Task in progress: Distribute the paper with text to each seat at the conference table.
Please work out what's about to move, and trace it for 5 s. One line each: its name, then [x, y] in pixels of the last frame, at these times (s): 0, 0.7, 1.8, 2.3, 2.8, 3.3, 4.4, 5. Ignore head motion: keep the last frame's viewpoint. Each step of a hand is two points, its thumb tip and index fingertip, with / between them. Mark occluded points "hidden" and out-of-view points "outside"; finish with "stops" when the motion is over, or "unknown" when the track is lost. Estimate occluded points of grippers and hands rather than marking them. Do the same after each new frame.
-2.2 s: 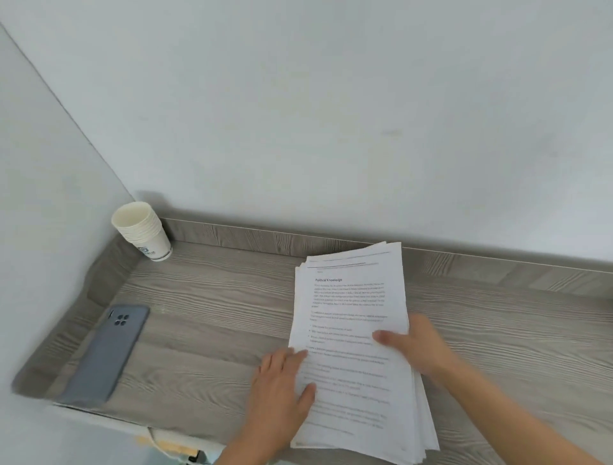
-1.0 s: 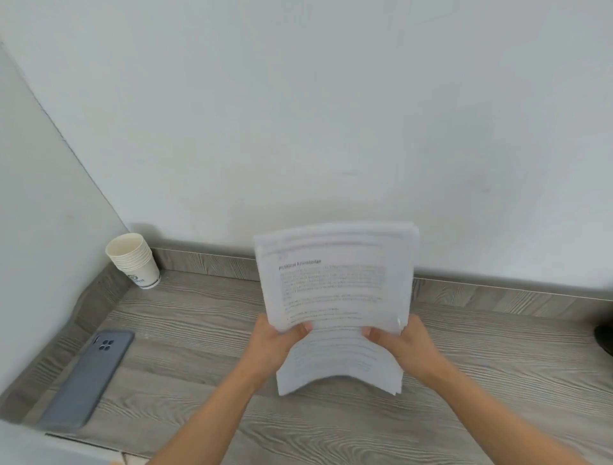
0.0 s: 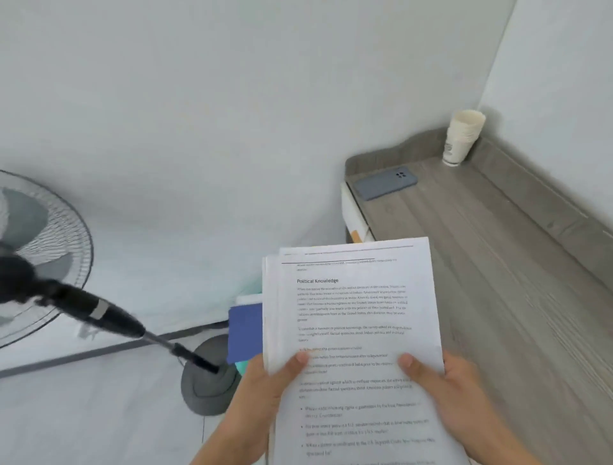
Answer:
stack of printed papers: [352, 355] outside outside hidden hidden hidden hidden outside
left hand: [310, 358]/[315, 348] outside unknown
right hand: [402, 360]/[391, 355] outside outside unknown

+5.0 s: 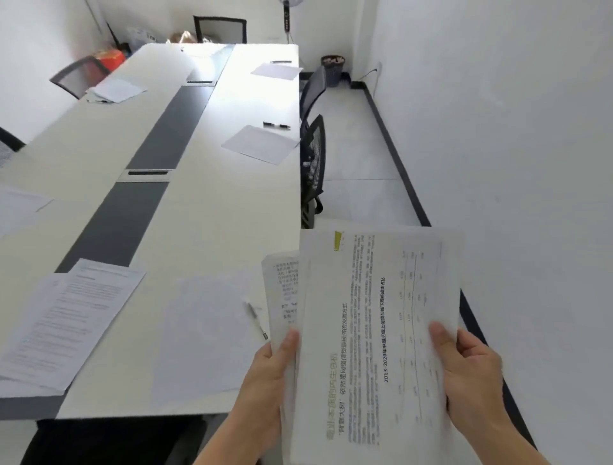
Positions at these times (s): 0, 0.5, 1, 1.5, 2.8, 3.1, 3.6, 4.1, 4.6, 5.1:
stack of printed papers: [354, 350] [383, 267] [370, 192] [343, 153] [240, 117] [267, 101] [336, 73] [355, 68] [337, 48] [320, 43]
printed sheets with yellow logo: [378, 345] [424, 267] [414, 199] [378, 155] [257, 158] [257, 158] [257, 158] [257, 158] hidden hidden
printed sheets with two-column text: hidden hidden hidden hidden hidden hidden hidden [374, 71] [366, 45] [342, 45]
left hand: [300, 330]/[315, 335] [367, 251]/[372, 254] [370, 179]/[374, 183] [352, 140]/[349, 142] [218, 113]/[215, 115] [252, 89]/[250, 91] [319, 63]/[322, 72] [353, 57]/[354, 64] [338, 37]/[341, 44] [323, 33]/[322, 40]
right hand: [433, 322]/[421, 332] [472, 260]/[460, 259] [446, 191]/[440, 191] [396, 143]/[390, 148] [263, 132]/[264, 135] [280, 96]/[278, 111] [355, 70]/[353, 75] [386, 60]/[383, 63] [376, 36]/[374, 38] [351, 37]/[350, 38]

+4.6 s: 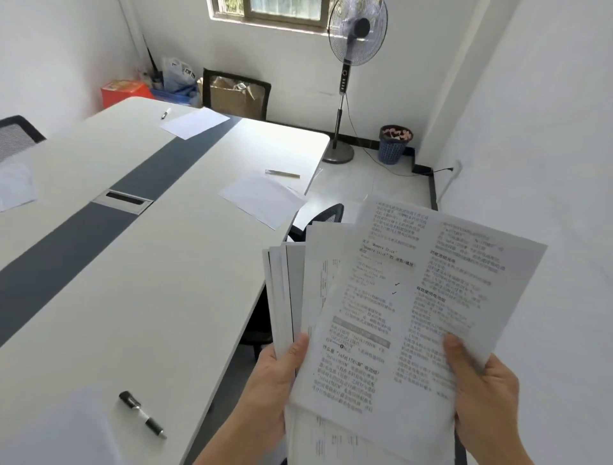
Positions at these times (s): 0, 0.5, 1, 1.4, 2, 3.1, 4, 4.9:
stack of printed papers: [306, 350] [299, 249] [252, 221] [192, 214] [170, 209] [223, 175] [388, 145] [391, 88]
printed sheets with two-column text: [412, 326] [368, 236] [299, 208] [239, 208] [217, 189] [232, 211] stops
printed sheets with diagram: hidden hidden hidden hidden hidden hidden [429, 117] [426, 70]
left hand: [308, 337]/[324, 336] [308, 241]/[309, 243] [266, 209]/[264, 211] [199, 182]/[202, 195] [175, 197]/[176, 198] [202, 178]/[207, 172] [391, 136]/[387, 145] [399, 76]/[395, 89]
right hand: [448, 339]/[442, 334] [393, 232]/[389, 232] [316, 191]/[309, 199] [248, 200]/[243, 208] [232, 182]/[229, 183] [257, 190]/[254, 207] [435, 135]/[431, 147] [433, 87]/[433, 87]

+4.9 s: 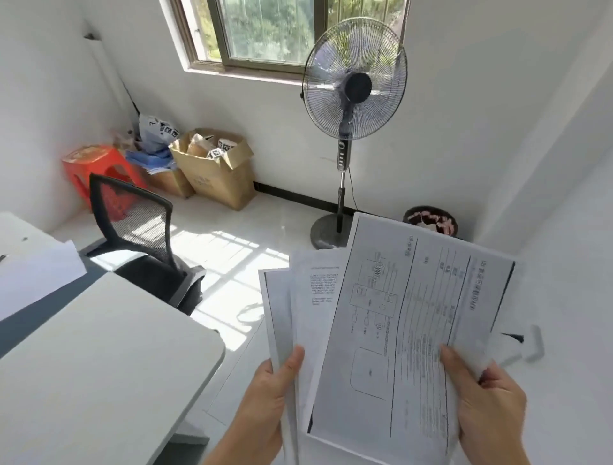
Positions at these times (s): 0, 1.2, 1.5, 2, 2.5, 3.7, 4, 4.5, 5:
stack of printed papers: [297, 360] [161, 236] [141, 222] [108, 239] [48, 283] [114, 150] [107, 133] [55, 114] [12, 107]
printed sheets with diagram: [407, 340] [226, 193] [185, 189] [108, 219] [58, 310] [53, 334] stops
printed sheets with one paragraph: hidden hidden hidden hidden hidden [122, 126] [133, 109] [86, 90] [48, 91]
left hand: [307, 351]/[316, 353] [148, 204]/[154, 219] [141, 198]/[135, 204] [90, 249]/[84, 249] [5, 290]/[15, 319] [94, 135]/[97, 147] [113, 121]/[114, 120] [64, 101]/[69, 106] [24, 104]/[26, 110]
right hand: [443, 351]/[446, 349] [240, 190]/[239, 195] [198, 181]/[200, 187] [109, 194]/[115, 200] [55, 284]/[61, 288] [137, 133]/[137, 142] [148, 116]/[144, 118] [108, 97]/[105, 101] [67, 103]/[64, 103]

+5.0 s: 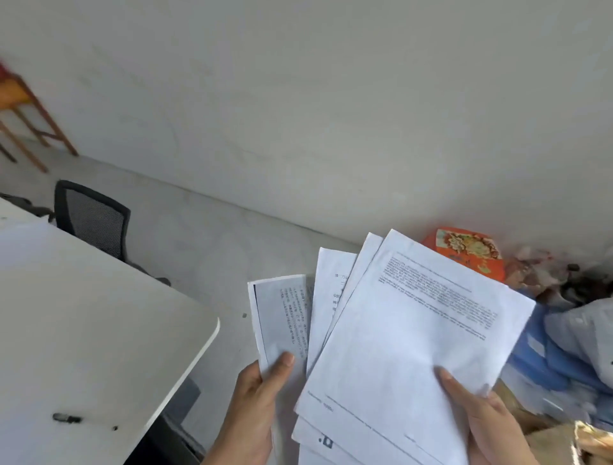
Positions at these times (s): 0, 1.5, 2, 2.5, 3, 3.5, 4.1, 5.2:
stack of printed papers: [283, 331] [108, 199] [48, 244] [36, 269] [28, 273] [12, 231] [62, 138] [46, 94]
printed sheets with one paragraph: [407, 360] [168, 167] [101, 205] [2, 251] [28, 287] outside stops
left hand: [299, 358]/[308, 346] [142, 178]/[140, 188] [75, 214]/[78, 223] [0, 265]/[9, 261] outside outside [16, 137]/[34, 146] [14, 100]/[25, 100]
right hand: [433, 372]/[432, 359] [183, 163]/[181, 169] [119, 192]/[119, 195] [17, 230]/[16, 234] [36, 266]/[39, 265] [18, 214]/[31, 230] [74, 130]/[78, 138] [63, 87]/[60, 94]

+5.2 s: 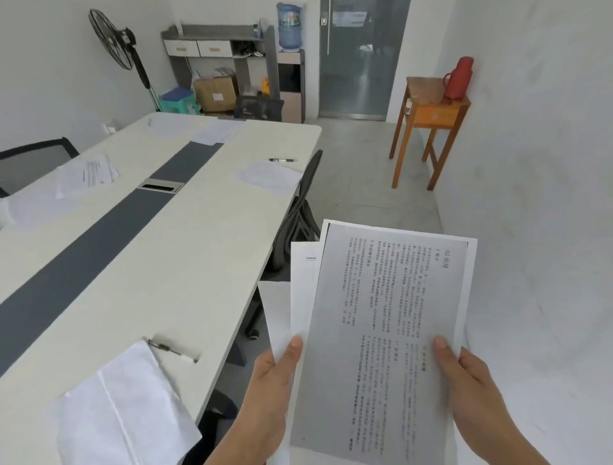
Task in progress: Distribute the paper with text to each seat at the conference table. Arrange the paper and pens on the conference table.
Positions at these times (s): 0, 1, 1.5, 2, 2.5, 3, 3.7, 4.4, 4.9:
stack of printed papers: [378, 345] [333, 188] [275, 160] [243, 207] stops
blank white sheet: [270, 176] [270, 176] [270, 176] [270, 176] [270, 176] [270, 176] [271, 174] [262, 171] [261, 168]
black and clear pen: [282, 159] [282, 159] [282, 159] [282, 159] [282, 159] [282, 159] [278, 161] [262, 171] [259, 166]
left hand: [299, 339]/[323, 340] [319, 176]/[311, 178] [259, 182]/[254, 178] [256, 193]/[253, 192] [265, 194]/[263, 192] [267, 167]/[266, 166] [285, 186]/[268, 183] [281, 180]/[266, 181] [240, 205]/[226, 215]
right hand: [437, 341]/[412, 345] [354, 188]/[345, 199] [290, 151]/[285, 151] [253, 193]/[251, 195] [265, 178]/[264, 179] [297, 152]/[296, 153] [286, 159]/[284, 160] [267, 170]/[266, 170] [254, 170]/[249, 172]

